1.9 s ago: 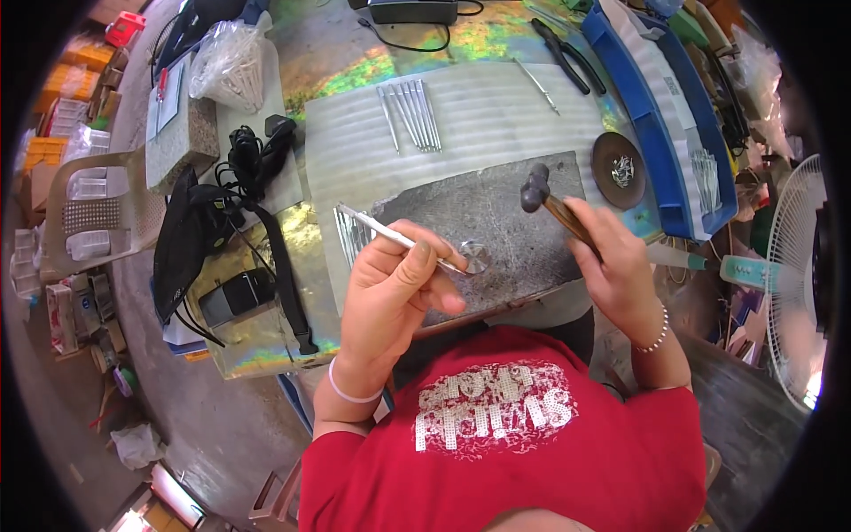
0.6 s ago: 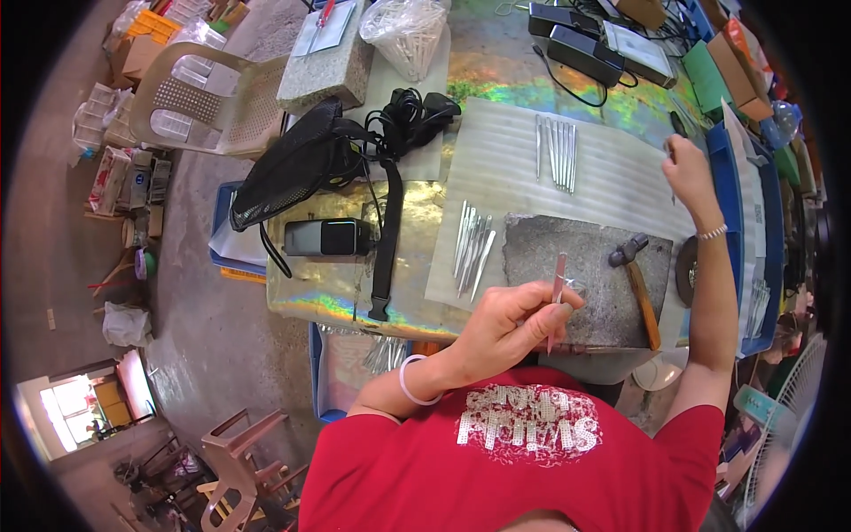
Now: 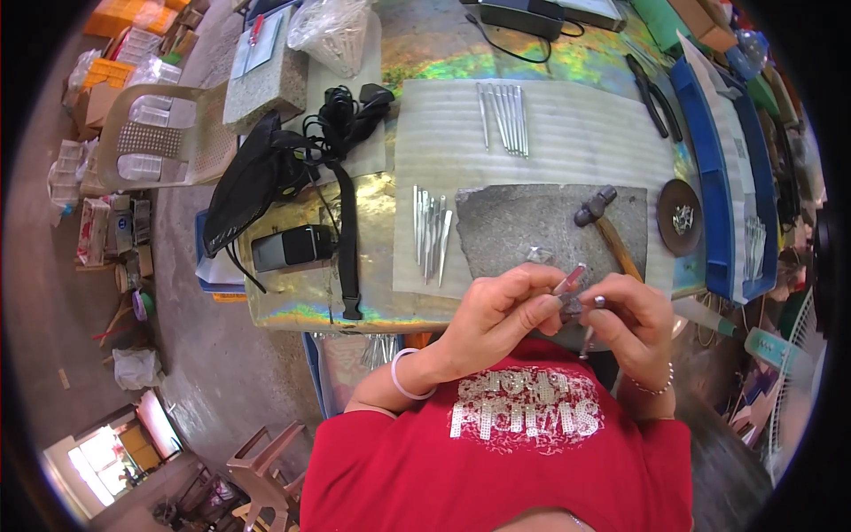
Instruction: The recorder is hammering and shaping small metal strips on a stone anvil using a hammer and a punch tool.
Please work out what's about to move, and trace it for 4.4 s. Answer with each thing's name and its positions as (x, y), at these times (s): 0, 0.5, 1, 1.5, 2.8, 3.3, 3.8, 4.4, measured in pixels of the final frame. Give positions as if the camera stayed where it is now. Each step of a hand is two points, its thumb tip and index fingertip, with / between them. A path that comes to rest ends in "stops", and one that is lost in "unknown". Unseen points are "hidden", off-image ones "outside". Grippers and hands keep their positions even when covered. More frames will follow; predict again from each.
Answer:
ball-peen hammer with wooden handle: (609, 234) (609, 234) (609, 234) (609, 234) (609, 234) (609, 234) (611, 233) (618, 255)
thin silver metal strip: (565, 285) (551, 302) (564, 308) (557, 324) (553, 322) (488, 274) (496, 246) (494, 249)
silver metal strip with end fitting: (590, 327) (585, 300) (589, 305) (571, 319) (585, 307) (637, 146) (625, 136) (625, 136)
left hand: (549, 301)/(566, 281) (544, 314)/(550, 300) (553, 323)/(559, 308) (561, 326)/(557, 320) (558, 317)/(554, 296) (509, 280)/(504, 271) (521, 263)/(521, 254) (518, 258)/(522, 254)
right hand: (590, 314)/(587, 299) (575, 302)/(578, 291) (572, 313)/(584, 298) (571, 300)/(580, 307) (618, 245)/(614, 261) (622, 107)/(631, 108) (620, 272)/(626, 233) (619, 284)/(625, 257)

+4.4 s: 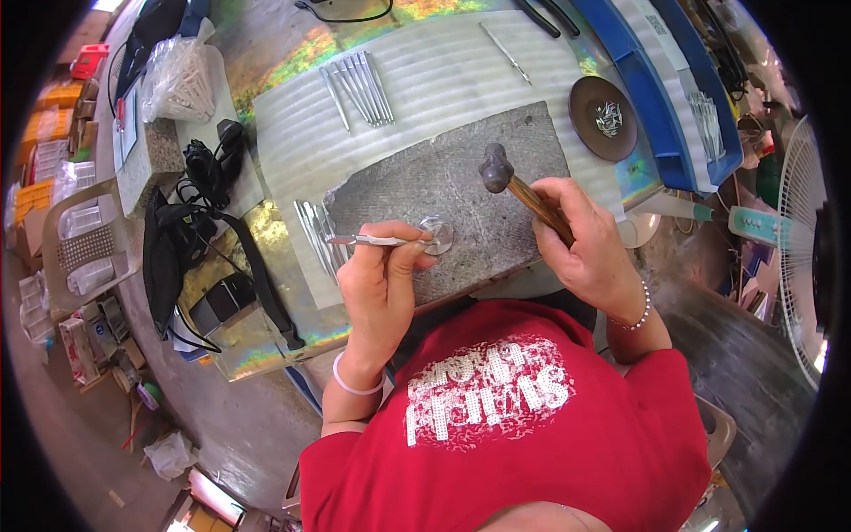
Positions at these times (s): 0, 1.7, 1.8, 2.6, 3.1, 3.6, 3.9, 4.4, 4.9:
ball-peen hammer with wooden handle: (525, 196) (520, 216) (520, 216) (519, 287) (530, 324) (562, 318) (515, 189) (513, 176) (513, 176)
thin silver metal strip: (380, 241) (402, 260) (419, 264) (453, 256) (453, 255) (445, 257) (335, 242) (419, 264) (459, 296)
left hand: (411, 240)/(413, 233) (424, 248)/(425, 242) (426, 253)/(429, 243) (437, 262)/(448, 244) (445, 261)/(443, 247) (435, 251)/(441, 242) (360, 253)/(377, 246) (419, 258)/(428, 254) (456, 320)/(452, 299)
right hand: (544, 225)/(539, 192) (526, 244)/(525, 205) (523, 245)/(523, 206) (546, 328)/(538, 272) (563, 342)/(535, 286) (585, 333)/(565, 269) (538, 224)/(524, 175) (458, 272)/(452, 243) (455, 290)/(456, 283)

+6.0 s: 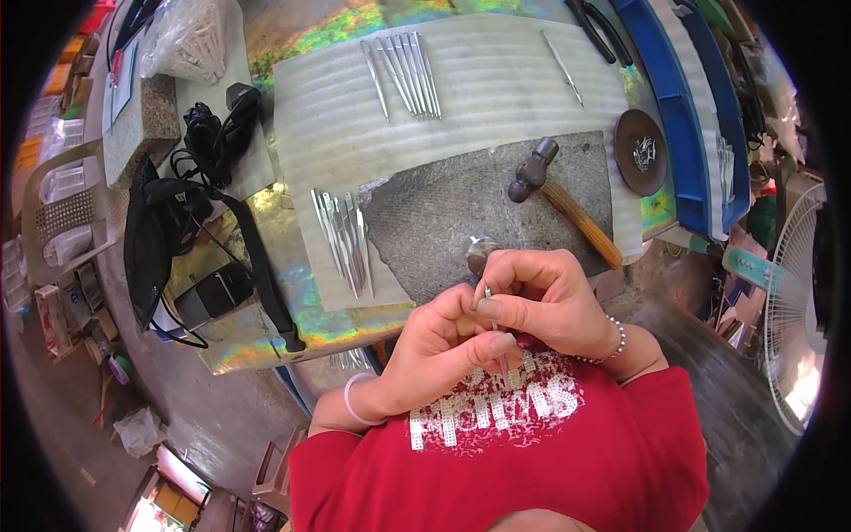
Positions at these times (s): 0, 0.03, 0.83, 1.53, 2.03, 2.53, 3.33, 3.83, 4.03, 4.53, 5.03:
thin silver metal strip: (496, 330) (496, 329) (511, 309) (413, 334) (493, 283) (508, 318) (506, 342) (515, 335) (527, 350) (534, 345) (445, 300)
silver metal strip with end fitting: (562, 68) (562, 68) (562, 68) (585, 39) (530, 320) (523, 317) (516, 325) (526, 315) (541, 323) (544, 325) (627, 145)
left hand: (500, 337)/(495, 325) (500, 337)/(495, 324) (494, 321)/(494, 305) (399, 323)/(421, 303) (483, 305)/(489, 282) (495, 336)/(497, 322) (517, 332)/(501, 317) (539, 317)/(518, 305) (552, 330)/(528, 326) (559, 323)/(535, 322) (474, 304)/(457, 291)
right hand: (487, 309)/(483, 308) (488, 309)/(484, 308) (521, 286)/(512, 285) (590, 46)/(588, 41) (545, 316)/(527, 309) (523, 339)/(529, 322) (521, 281)/(530, 292) (536, 262)/(541, 279) (552, 274)/(555, 289) (559, 267)/(560, 284) (630, 74)/(623, 86)

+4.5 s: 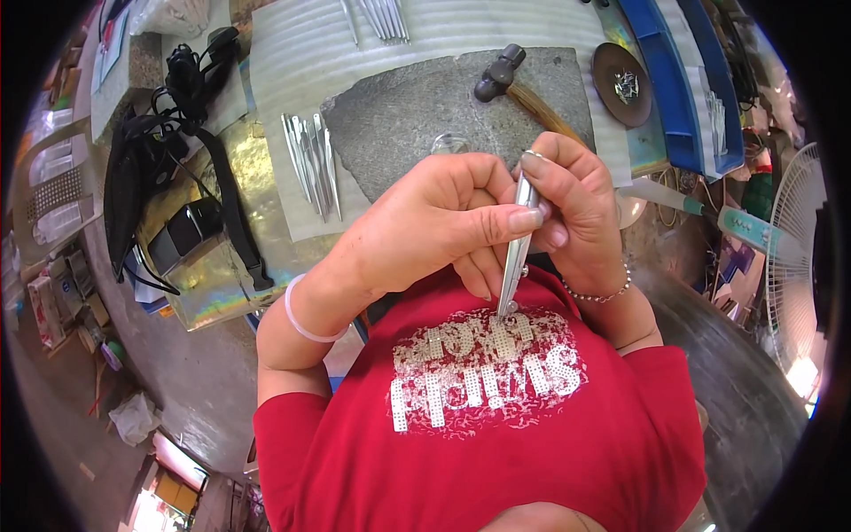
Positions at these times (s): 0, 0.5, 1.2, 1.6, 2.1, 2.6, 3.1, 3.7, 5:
ball-peen hammer with wooden handle: (528, 101) (528, 101) (530, 104) (482, 157) (520, 125) (519, 129) (536, 154) (587, 219) (639, 200)
thin silver metal strip: (513, 246) (408, 193) (359, 173) (366, 159) (379, 158) (388, 168) (458, 214) (466, 192) (450, 176)
silver metal strip with end fitting: (525, 233) (601, 54) (540, 1) stops
left hand: (538, 211)/(512, 221) (441, 202)/(419, 182) (401, 178)/(401, 166) (416, 179)/(412, 160) (427, 166)/(428, 153) (426, 170)/(429, 160) (441, 197)/(459, 165) (448, 193)/(458, 175) (446, 174)/(457, 170)
right hand: (534, 156)/(537, 178) outside/(589, 1) (554, 143)/(553, 101) (479, 185)/(466, 131) (528, 165)/(514, 123) (532, 163)/(509, 120) (512, 214)/(499, 141) (591, 260)/(601, 191) (628, 241)/(639, 163)

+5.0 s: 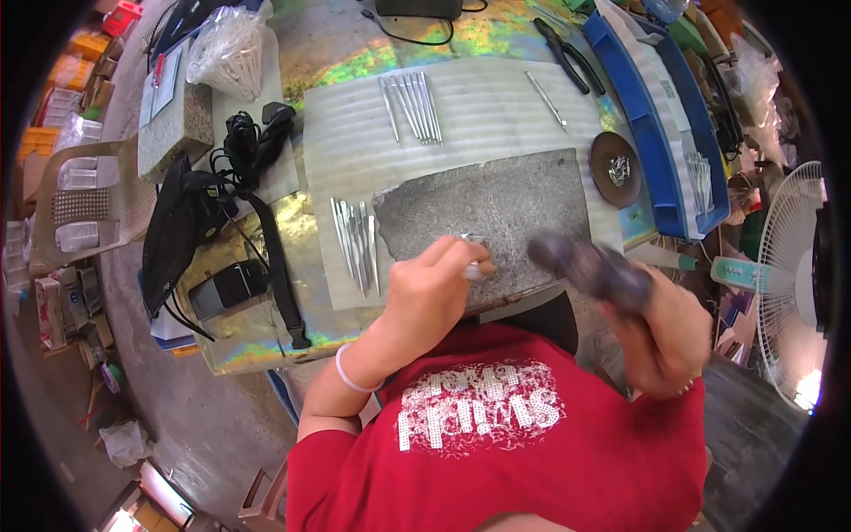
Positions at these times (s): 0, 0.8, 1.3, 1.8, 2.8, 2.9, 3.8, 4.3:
ball-peen hammer with wooden handle: (605, 282) (530, 198) stops
thin silver metal strip: (472, 266) (443, 281) (479, 317) (480, 332) (488, 317) (488, 317) (475, 313) hidden
left hand: (469, 264)/(478, 262) (453, 274)/(460, 266) (475, 324)/(476, 308) (477, 327)/(481, 320) (492, 323)/(497, 308) (494, 323)/(497, 303) (478, 317)/(483, 300) (356, 289)/(355, 234)
right hand: (602, 309)/(603, 258) (484, 282)/(484, 257) (489, 287)/(493, 281) (473, 291)/(472, 291) (485, 286)/(479, 288) (484, 281)/(477, 285) (490, 264)/(478, 247) (473, 202)/(472, 189)

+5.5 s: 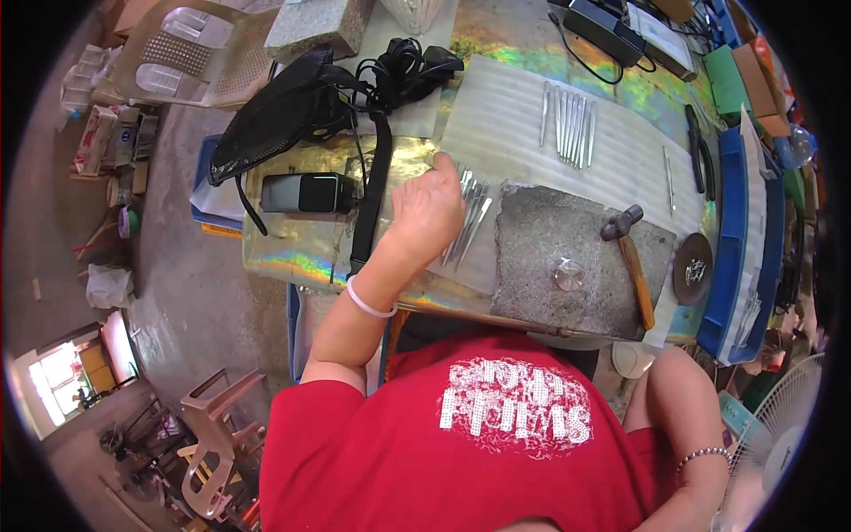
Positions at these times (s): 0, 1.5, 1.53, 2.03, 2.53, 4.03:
ball-peen hammer with wooden handle: (630, 258) (719, 281) (718, 278) (695, 243) (725, 260) (618, 277)
thin silver metal strip: hidden (494, 260) (494, 257) (486, 252) (477, 247) (540, 269)
left hand: (444, 193)/(440, 172) (510, 264)/(518, 258) (509, 264)/(516, 256) unknown
right hand: outside (693, 285)/(695, 282) (696, 283)/(698, 279) (691, 261)/(694, 263) (707, 269)/(707, 274) (574, 296)/(573, 295)

